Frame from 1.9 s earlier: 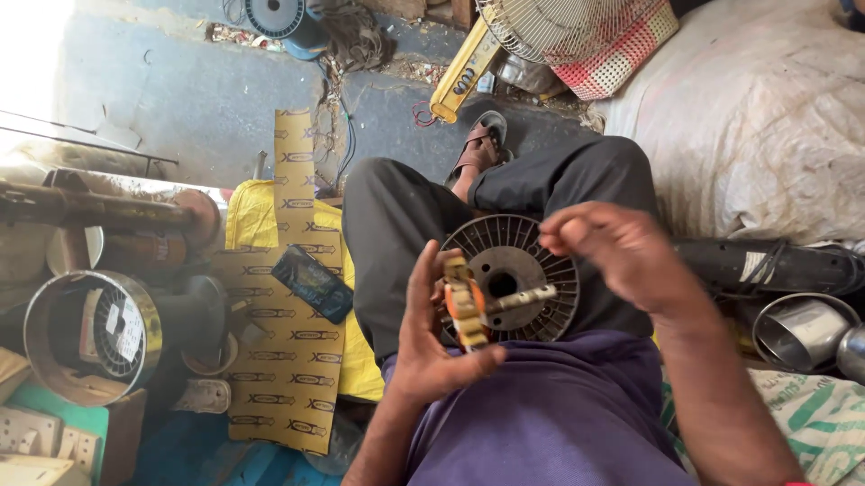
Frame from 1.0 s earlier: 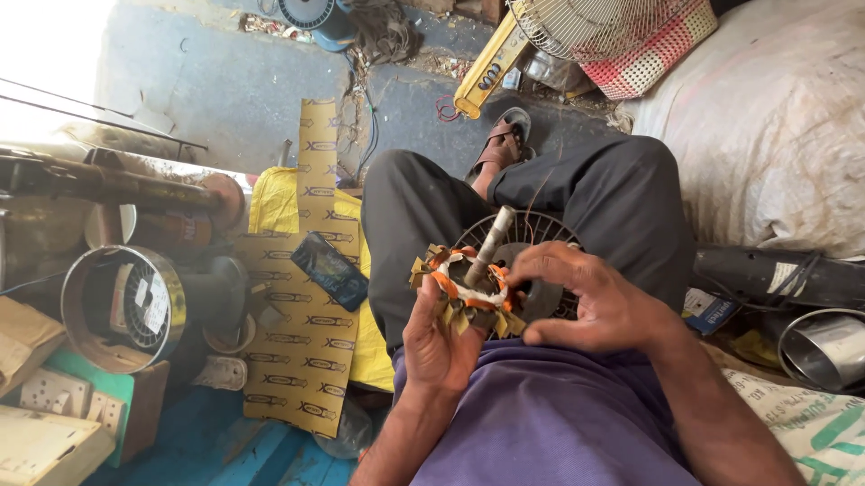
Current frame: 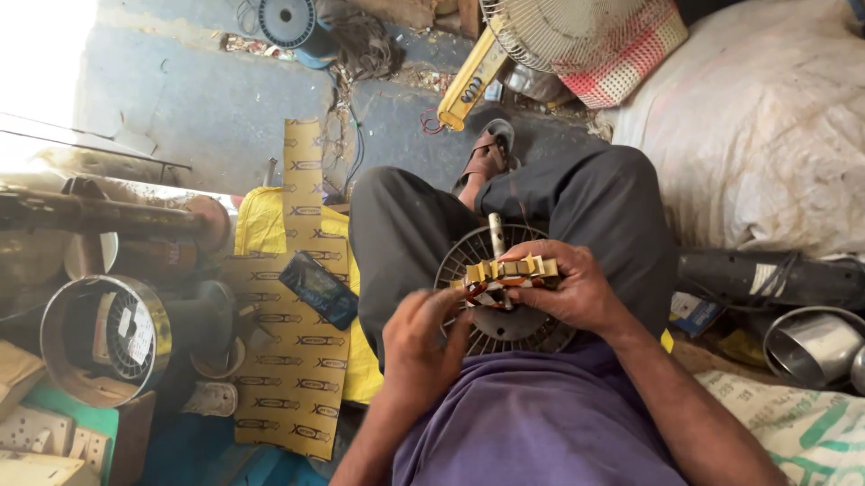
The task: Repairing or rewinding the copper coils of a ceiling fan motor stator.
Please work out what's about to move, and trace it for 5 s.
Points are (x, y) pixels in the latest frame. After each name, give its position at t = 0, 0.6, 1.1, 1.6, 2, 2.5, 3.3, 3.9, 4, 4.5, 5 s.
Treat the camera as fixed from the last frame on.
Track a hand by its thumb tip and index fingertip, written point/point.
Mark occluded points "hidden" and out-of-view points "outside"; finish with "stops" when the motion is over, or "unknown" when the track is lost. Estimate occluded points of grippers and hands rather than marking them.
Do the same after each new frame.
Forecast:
fan motor stator with shaft: (508, 275) (509, 273) (516, 282) (515, 282) (498, 288) (517, 274) (505, 275) (499, 292) (495, 291) (490, 276) (504, 286)
thin copper wire: (519, 205) (515, 198) hidden hidden hidden hidden hidden (510, 245) (515, 240) (546, 211) (533, 316)
left hand: (480, 324)/(469, 298) (502, 296)/(500, 267) (496, 298)/(502, 267) (502, 318)/(515, 292) (498, 236)/(492, 228) (496, 317)/(509, 294) (490, 276)/(496, 255) (517, 254)/(519, 243) (514, 256)/(516, 245) (507, 240)/(511, 235) (500, 254)/(509, 242)
right hand: (510, 298)/(508, 261) (522, 283)/(527, 272) (530, 270)/(506, 235) (562, 320)/(565, 310) (504, 222)/(531, 221) (548, 252)/(548, 241) (565, 312)/(554, 302) (523, 229)/(500, 208) (518, 245)/(503, 223) (487, 327)/(471, 313) (554, 363)/(537, 355)

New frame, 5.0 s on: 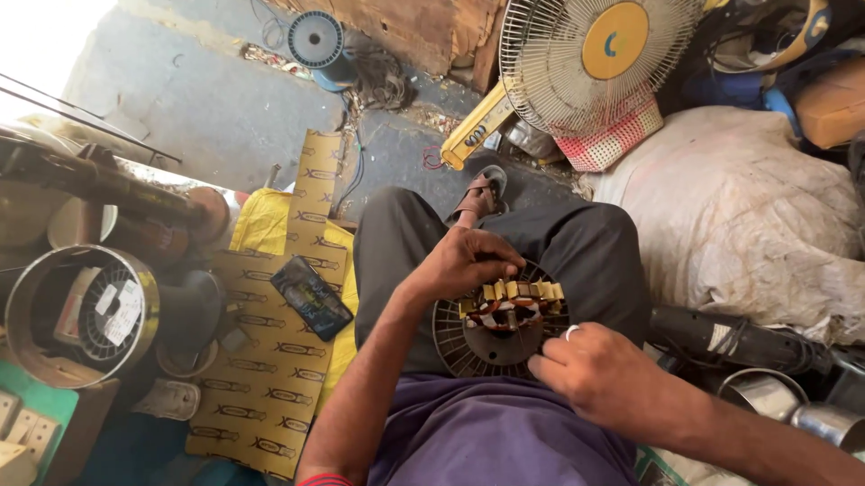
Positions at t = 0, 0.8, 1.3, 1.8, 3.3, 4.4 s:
fan motor stator with shaft: (511, 300) (506, 304) (531, 296) (509, 302) (534, 303) (504, 299)
thin copper wire: (538, 331) (529, 223) hidden hidden hidden hidden
left hand: (512, 268)/(520, 258) (520, 237)/(511, 232) (508, 332)/(515, 317) (506, 281)/(505, 275) (520, 330)/(533, 319) (494, 282)/(498, 276)
right hand: (557, 378)/(540, 369) (527, 203)/(545, 197) (545, 258)/(546, 252) (557, 360)/(558, 358) (544, 277)/(546, 268) (543, 333)/(543, 333)

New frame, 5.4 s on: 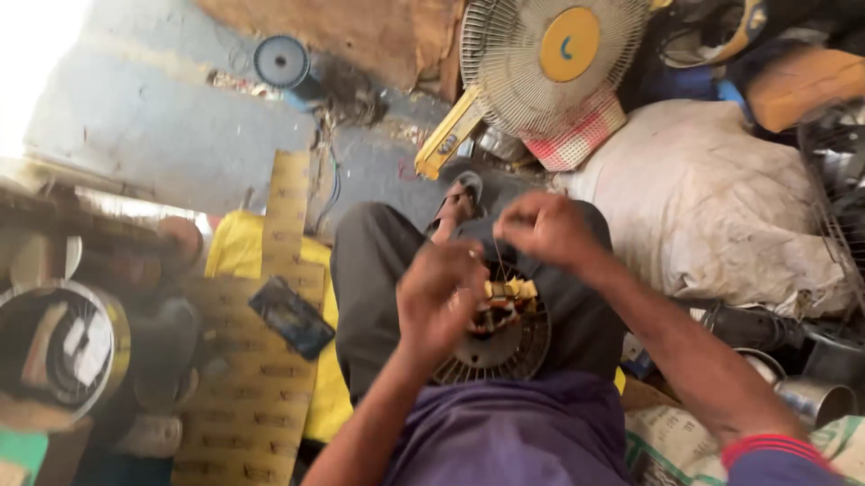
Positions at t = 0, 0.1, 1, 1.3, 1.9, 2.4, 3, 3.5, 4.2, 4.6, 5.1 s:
fan motor stator with shaft: (500, 298) (488, 305) (498, 298) (497, 292) (500, 289) (492, 301) (493, 296) (496, 298) (530, 288) (531, 293) (506, 292)
thin copper wire: (497, 257) (497, 258) (495, 269) (494, 263) (513, 247) (494, 220) (524, 240) (530, 238) (543, 247) (555, 246) (524, 237)
left hand: (486, 277)/(488, 267) (508, 251)/(496, 240) (486, 322)/(496, 302) (476, 316)/(479, 309) (488, 324)/(493, 309) (511, 257)/(488, 249) (487, 244)/(487, 235) (506, 236)/(504, 240) (527, 287)/(538, 271) (526, 264)/(534, 256) (513, 329)/(513, 316)
right hand: (497, 232)/(504, 226) (499, 206)/(516, 204) (497, 261)/(500, 250) (496, 258)/(498, 247) (523, 249)/(526, 241) (498, 209)/(504, 199) (534, 225)/(534, 216) (546, 240)/(541, 234) (555, 247)/(555, 232) (575, 252)/(580, 236) (552, 251)/(557, 242)

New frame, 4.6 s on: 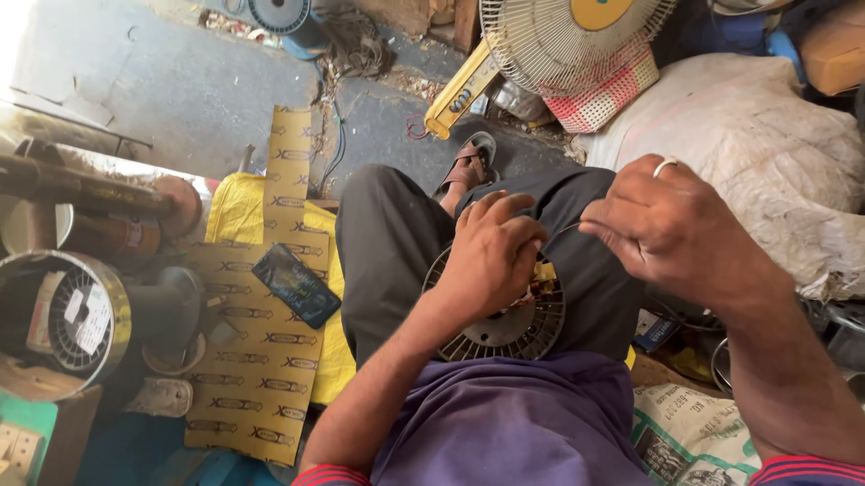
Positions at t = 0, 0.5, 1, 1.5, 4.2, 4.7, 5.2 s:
fan motor stator with shaft: (538, 277) (512, 277) (504, 291) (489, 290) (491, 257) (501, 278) (479, 287)
thin copper wire: (565, 229) (532, 217) (507, 208) hidden hidden hidden hidden
left hand: (534, 246)/(542, 237) (519, 315)/(518, 301) (516, 228)/(502, 220) (497, 269)/(496, 262) (494, 209)/(499, 208) (490, 288)/(486, 274) (488, 242)/(482, 232)
right hand: (586, 236)/(593, 220) (562, 233)/(568, 223) (505, 198)/(516, 180) (514, 307)/(520, 297) outside (526, 271)/(508, 252) (494, 238)/(517, 240)

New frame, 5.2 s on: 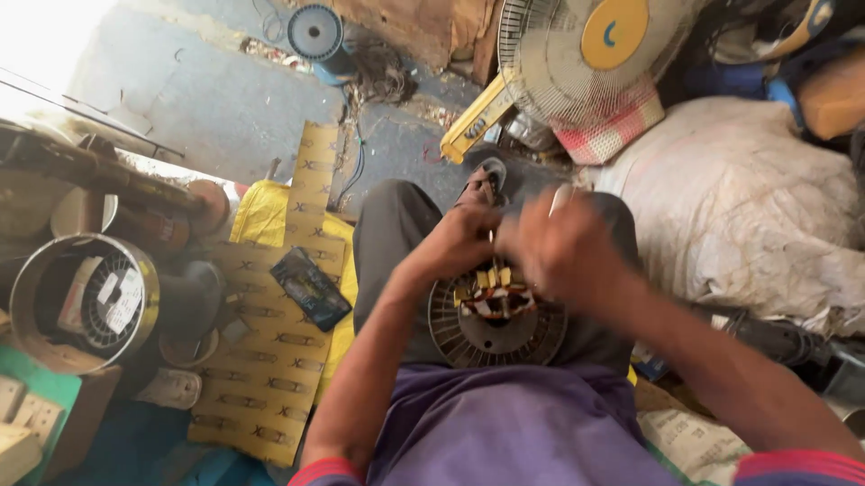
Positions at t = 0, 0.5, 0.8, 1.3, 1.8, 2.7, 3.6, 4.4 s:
fan motor stator with shaft: (493, 290) (520, 279) (510, 293) (523, 286) (524, 274) (539, 268) stops
black smartphone: (311, 288) (311, 288) (311, 288) (311, 288) (311, 288) (321, 271) (330, 268) (331, 267)
left hand: (504, 247)/(498, 237) (508, 315)/(510, 299) (497, 292)/(494, 283) (525, 244)/(514, 234) (519, 249)/(524, 243) (337, 287)/(280, 283) (364, 292)/(317, 274) (373, 288)/(323, 266)
right hand: (510, 238)/(532, 241) (551, 255)/(555, 250) (517, 208)/(524, 198) (516, 208)/(510, 193) (540, 250)/(531, 218) (562, 236)/(557, 224) (570, 235)/(559, 225) (570, 234)/(559, 224)

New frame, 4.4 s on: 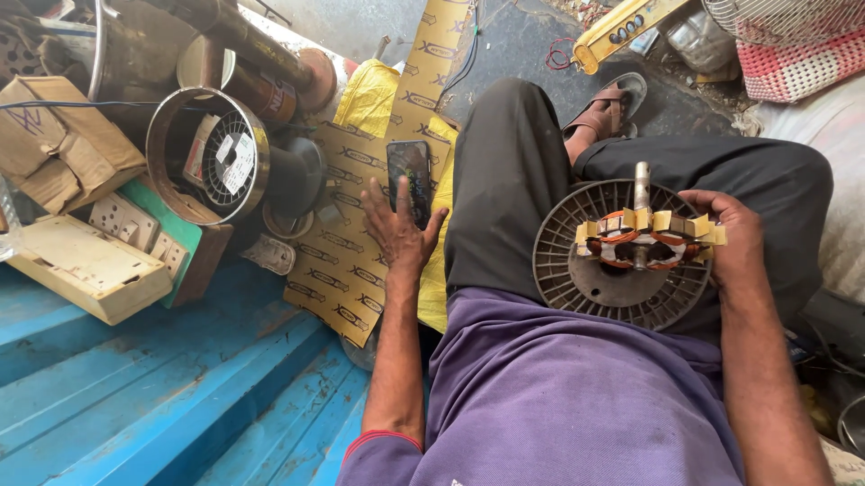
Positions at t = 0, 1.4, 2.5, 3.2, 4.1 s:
fan motor stator with shaft: (646, 236) (643, 236) (668, 244) (653, 235) (642, 251)
black smartphone: (409, 182) (415, 192) (373, 206) stops
left hand: (447, 214)/(402, 178) (387, 207)/(367, 154) (646, 244)/(654, 223) (658, 248)/(646, 229) (640, 257)/(632, 244)
right hand: (695, 208)/(684, 193) (694, 207)/(680, 195) (732, 221)/(730, 216) (684, 239)/(694, 230) (678, 250)/(684, 239)

